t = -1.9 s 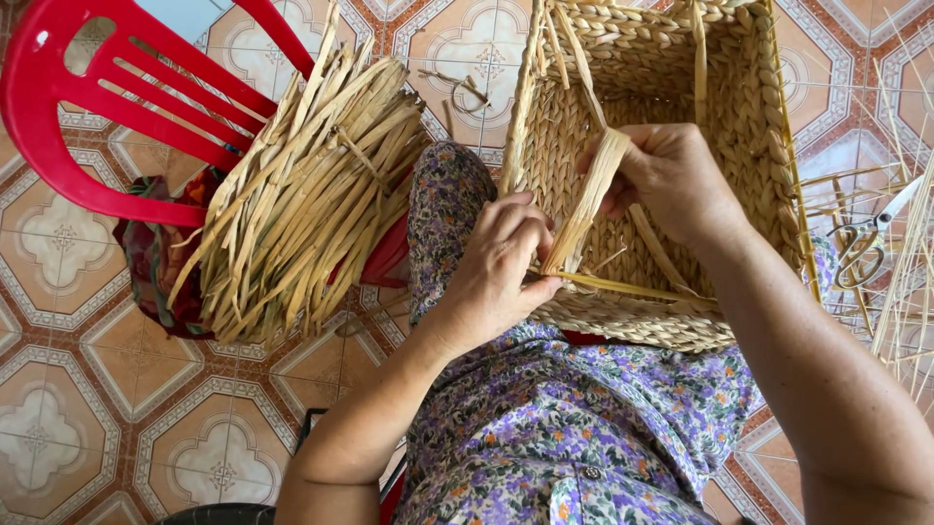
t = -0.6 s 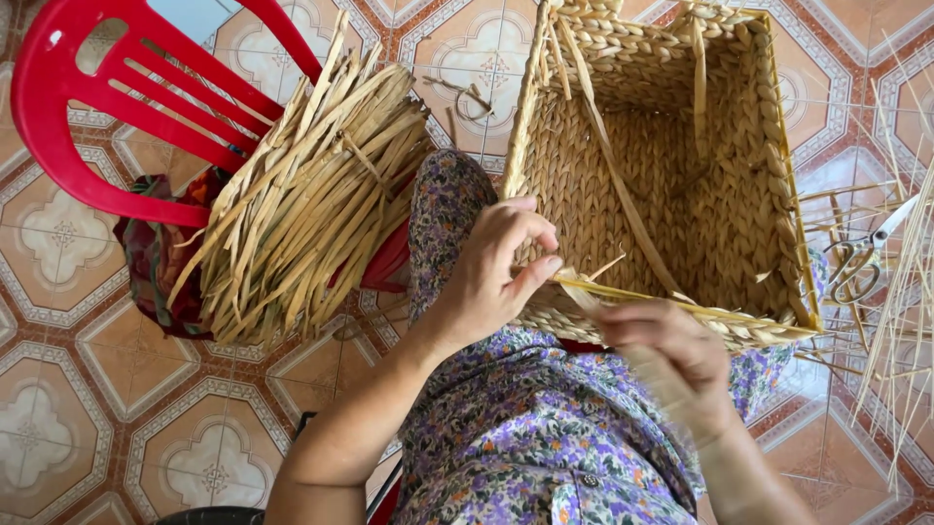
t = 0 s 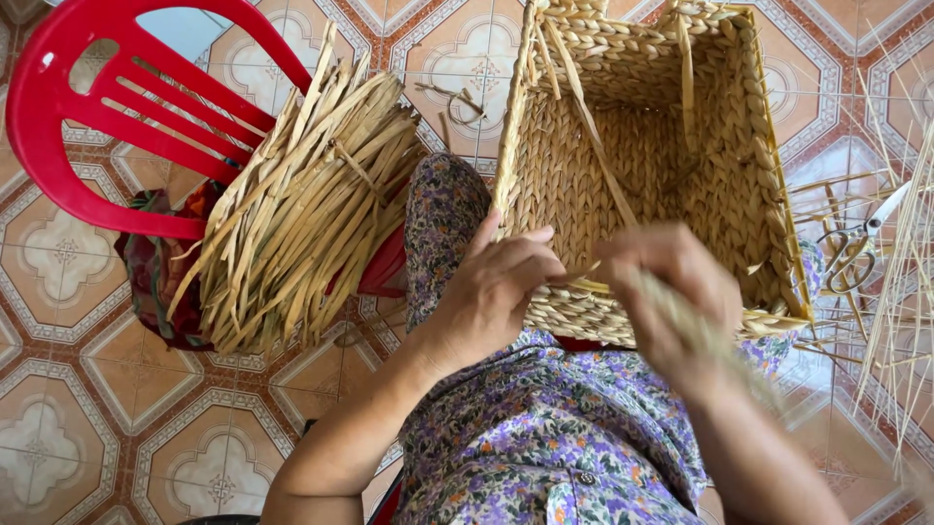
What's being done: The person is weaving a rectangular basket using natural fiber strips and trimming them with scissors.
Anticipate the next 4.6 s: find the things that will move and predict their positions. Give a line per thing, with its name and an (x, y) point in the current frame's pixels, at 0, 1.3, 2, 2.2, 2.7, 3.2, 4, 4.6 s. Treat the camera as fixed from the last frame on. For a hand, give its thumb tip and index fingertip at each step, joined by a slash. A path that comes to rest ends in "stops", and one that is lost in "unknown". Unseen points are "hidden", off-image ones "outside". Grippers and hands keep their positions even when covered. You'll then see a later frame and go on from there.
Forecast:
flat dried fiber strip: (671, 314) (614, 213) (589, 211) (588, 211) (574, 254) (652, 360) (633, 398) (627, 141)
left hand: (547, 279)/(556, 273) (572, 279)/(558, 268) (562, 281)/(550, 246) (556, 284)/(546, 261) (558, 253)/(544, 265) (564, 249)/(551, 251) (555, 271)/(568, 272) (579, 271)/(563, 283)
right hand: (613, 265)/(609, 258) (650, 175)/(639, 168) (605, 185)/(595, 188) (616, 208)/(613, 200) (596, 346)/(602, 339) (611, 341)/(601, 326) (610, 375)/(601, 342) (627, 171)/(615, 156)

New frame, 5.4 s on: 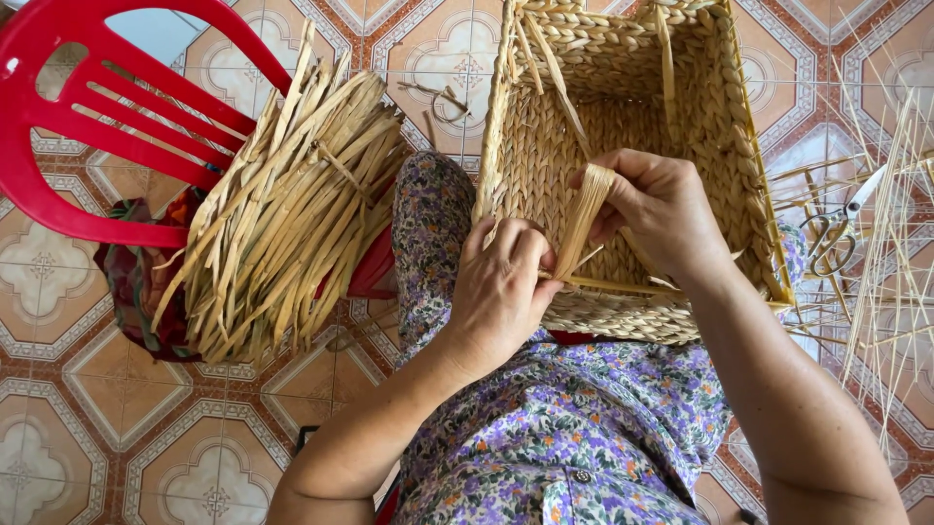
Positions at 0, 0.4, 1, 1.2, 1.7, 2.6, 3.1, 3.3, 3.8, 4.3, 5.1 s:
flat dried fiber strip: (587, 211) (578, 219) (582, 229) (609, 385) (711, 359) (606, 298) (604, 317) (658, 344) (628, 290) (615, 308) (625, 295)
left hand: (562, 288)/(544, 256) (555, 291)/(547, 254) (567, 272)/(550, 265) (568, 270)/(550, 254) (555, 283)/(556, 279) (581, 298)/(572, 281) (574, 300)/(590, 277) (601, 308)/(602, 289) (625, 276)/(597, 271) (602, 307)/(604, 280) (624, 302)/(597, 298)
right hand: (596, 170)/(578, 178) (581, 185)/(563, 198) (560, 317)/(573, 305) (687, 484)/(671, 480) (654, 314)/(635, 304) (600, 316)/(601, 290) (630, 338)/(628, 344) (671, 348)/(662, 357) (631, 325)/(629, 297) (643, 325)/(635, 340) (641, 328)/(641, 300)

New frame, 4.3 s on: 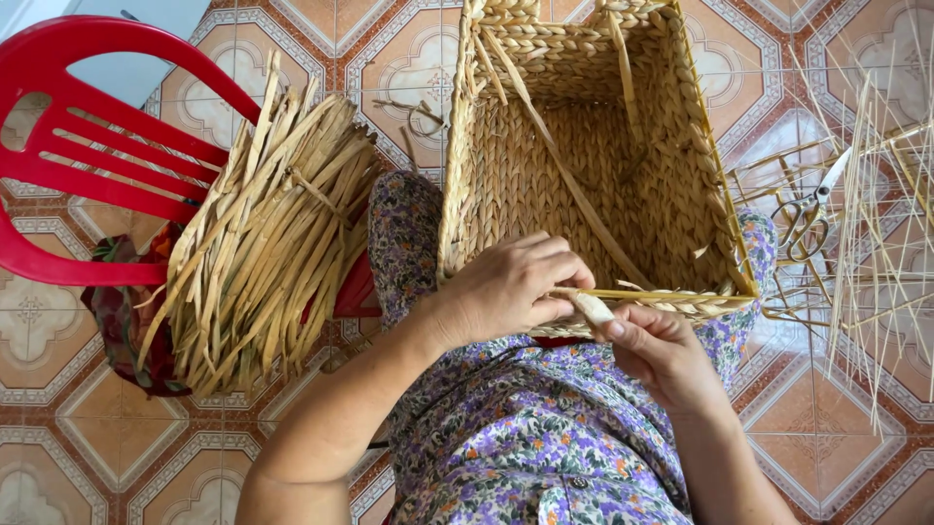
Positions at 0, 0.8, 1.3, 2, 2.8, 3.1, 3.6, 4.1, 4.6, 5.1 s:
flat dried fiber strip: (593, 309) (602, 296) (614, 315) (668, 279) (626, 313) (666, 275) (631, 303) (622, 308) (645, 293) (627, 288)
left hand: (578, 310)/(579, 284) (601, 303)/(575, 301) (591, 305)/(594, 287) (599, 284)/(627, 263) (595, 288)/(601, 283) (602, 286)/(627, 275) (624, 298)/(616, 288) (610, 307)/(632, 283) (633, 306)/(631, 282) (610, 293)/(607, 285)
right hand: (623, 324)/(616, 339) (621, 327)/(618, 299) (634, 333)/(627, 339) (701, 295)/(659, 267) (659, 336)/(644, 338) (695, 292)/(663, 278) (650, 331)/(650, 313) (622, 320)/(645, 311) (668, 291)/(675, 283) (658, 253)/(654, 234)

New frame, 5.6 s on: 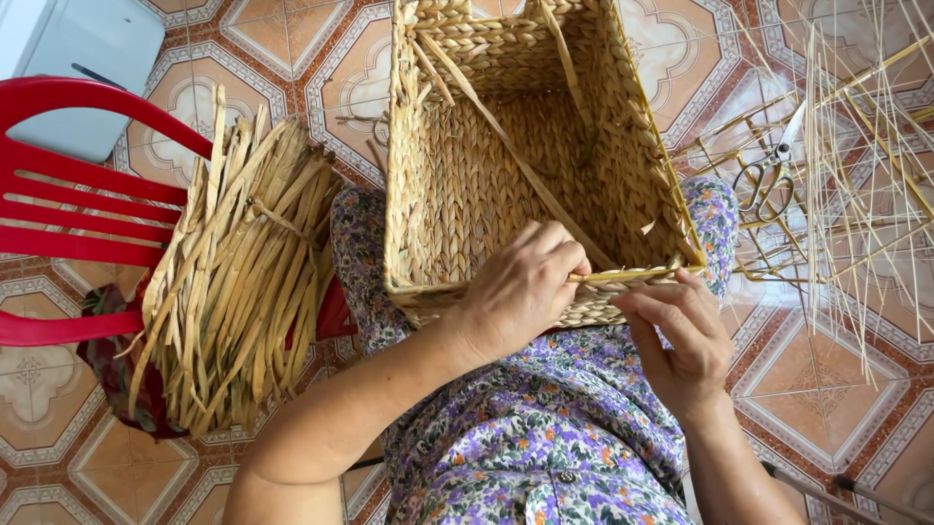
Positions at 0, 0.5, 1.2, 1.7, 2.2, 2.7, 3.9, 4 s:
flat dried fiber strip: (601, 280) (585, 312) (626, 248) (611, 268) (600, 270) (600, 277) (623, 276) (625, 278)
left hand: (571, 278)/(571, 274) (578, 280)/(596, 258) (603, 265)/(590, 270) (615, 288)/(592, 269) (604, 293)/(585, 250) (607, 294)/(589, 258) (608, 266)/(593, 274) (607, 270)/(600, 269)
right hand: (628, 306)/(625, 299) (590, 317)/(603, 304) (652, 251)/(648, 236) (624, 266)/(618, 255) (610, 259)/(602, 251) (614, 272)/(607, 266) (626, 291)/(628, 282) (628, 292)/(632, 285)

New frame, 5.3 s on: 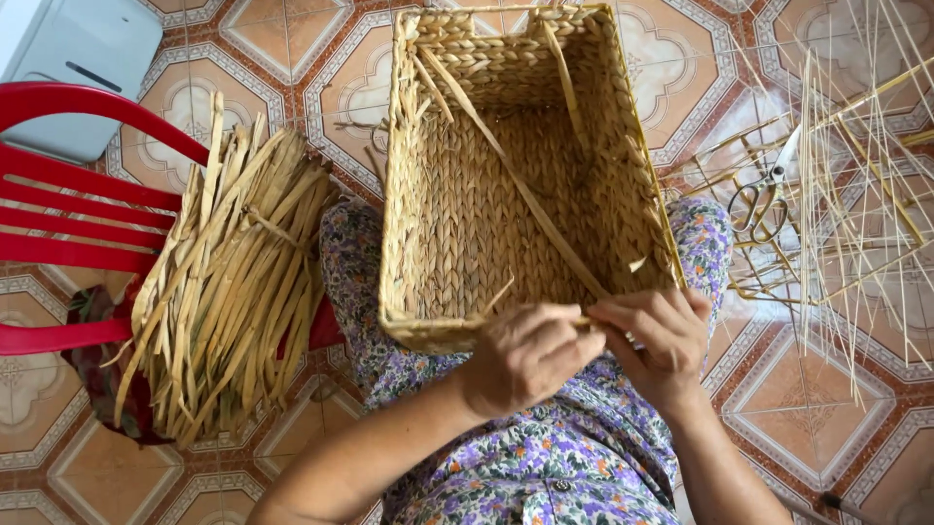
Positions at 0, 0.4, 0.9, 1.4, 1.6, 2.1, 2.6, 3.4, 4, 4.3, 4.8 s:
flat dried fiber strip: (587, 321) (585, 353) (595, 337) (616, 318) (580, 311) stops
long dried fiber strip: (525, 197) (525, 197) (525, 197) (530, 203) (502, 197) (582, 183) (549, 136) (554, 228) (521, 201) (523, 199) (511, 231)
metal scissors with dark handles: (771, 184) (771, 184) (771, 184) (771, 184) (771, 184) (754, 197) (780, 192) (720, 132) (588, 248) (588, 252) (643, 234)
left hand: (597, 351)/(593, 338) (590, 398)/(602, 382) (591, 290)/(584, 275) (557, 266)/(570, 256) (536, 239)/(534, 237) (564, 211)/(563, 202) (498, 182)/(513, 179) (565, 242)/(563, 239) (553, 219)/(555, 223) (561, 224)/(558, 235) (545, 217)/(549, 226)
right hand: (595, 323)/(599, 307) (602, 362)/(601, 353) (588, 330)/(603, 327) (581, 327)/(590, 321) (726, 272)/(715, 264) (722, 228)/(751, 211) (758, 203)/(792, 185) (642, 177)/(669, 133) (545, 307)/(590, 217) (547, 314)/(583, 223) (610, 290)/(617, 223)

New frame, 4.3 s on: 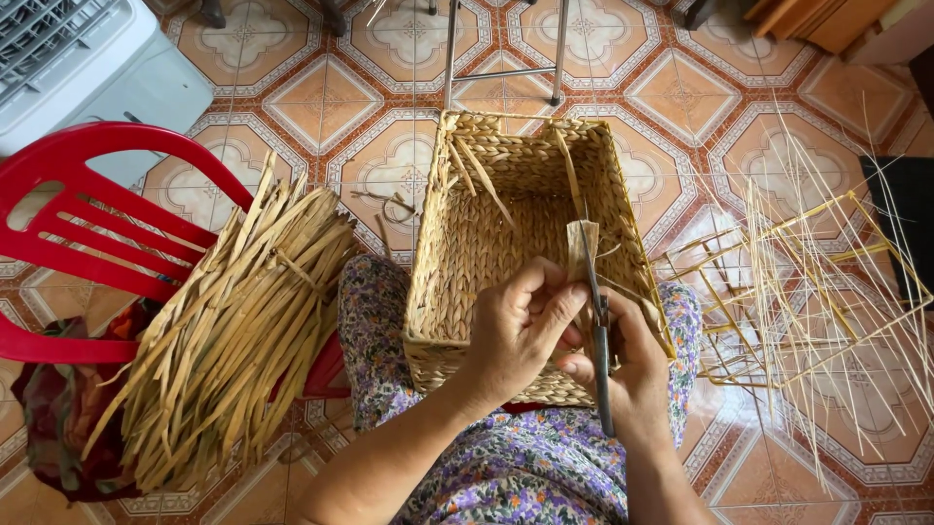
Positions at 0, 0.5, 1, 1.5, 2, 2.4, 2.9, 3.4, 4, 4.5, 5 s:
long dried fiber strip: (581, 270) (566, 292) (569, 272) (574, 283) (577, 287) (585, 294) (588, 295) (511, 236) (459, 245) (730, 309) (761, 403)
metal scissors with dark handles: (598, 318) (645, 307) (706, 297) (694, 300) (694, 309) (690, 316) (685, 321) (807, 230) (746, 278) (753, 268) (753, 268)
left hand: (578, 292)/(574, 300) (564, 284)/(566, 292) (545, 276)/(544, 274) (556, 290)/(552, 284) (558, 291)/(555, 285) (570, 295)/(567, 288) (580, 306)/(575, 297) (517, 244)/(521, 250) (473, 216)/(474, 208) (691, 302)/(678, 295) (637, 372)/(623, 376)
right hand: (560, 370)/(593, 293) (614, 354)/(621, 296) (716, 372)/(706, 274) (707, 376)/(695, 279) (719, 374)/(701, 294) (707, 383)/(694, 301) (692, 387)/(685, 306) (781, 254)/(794, 240) (724, 301)/(747, 295) (815, 310)/(801, 282) unknown

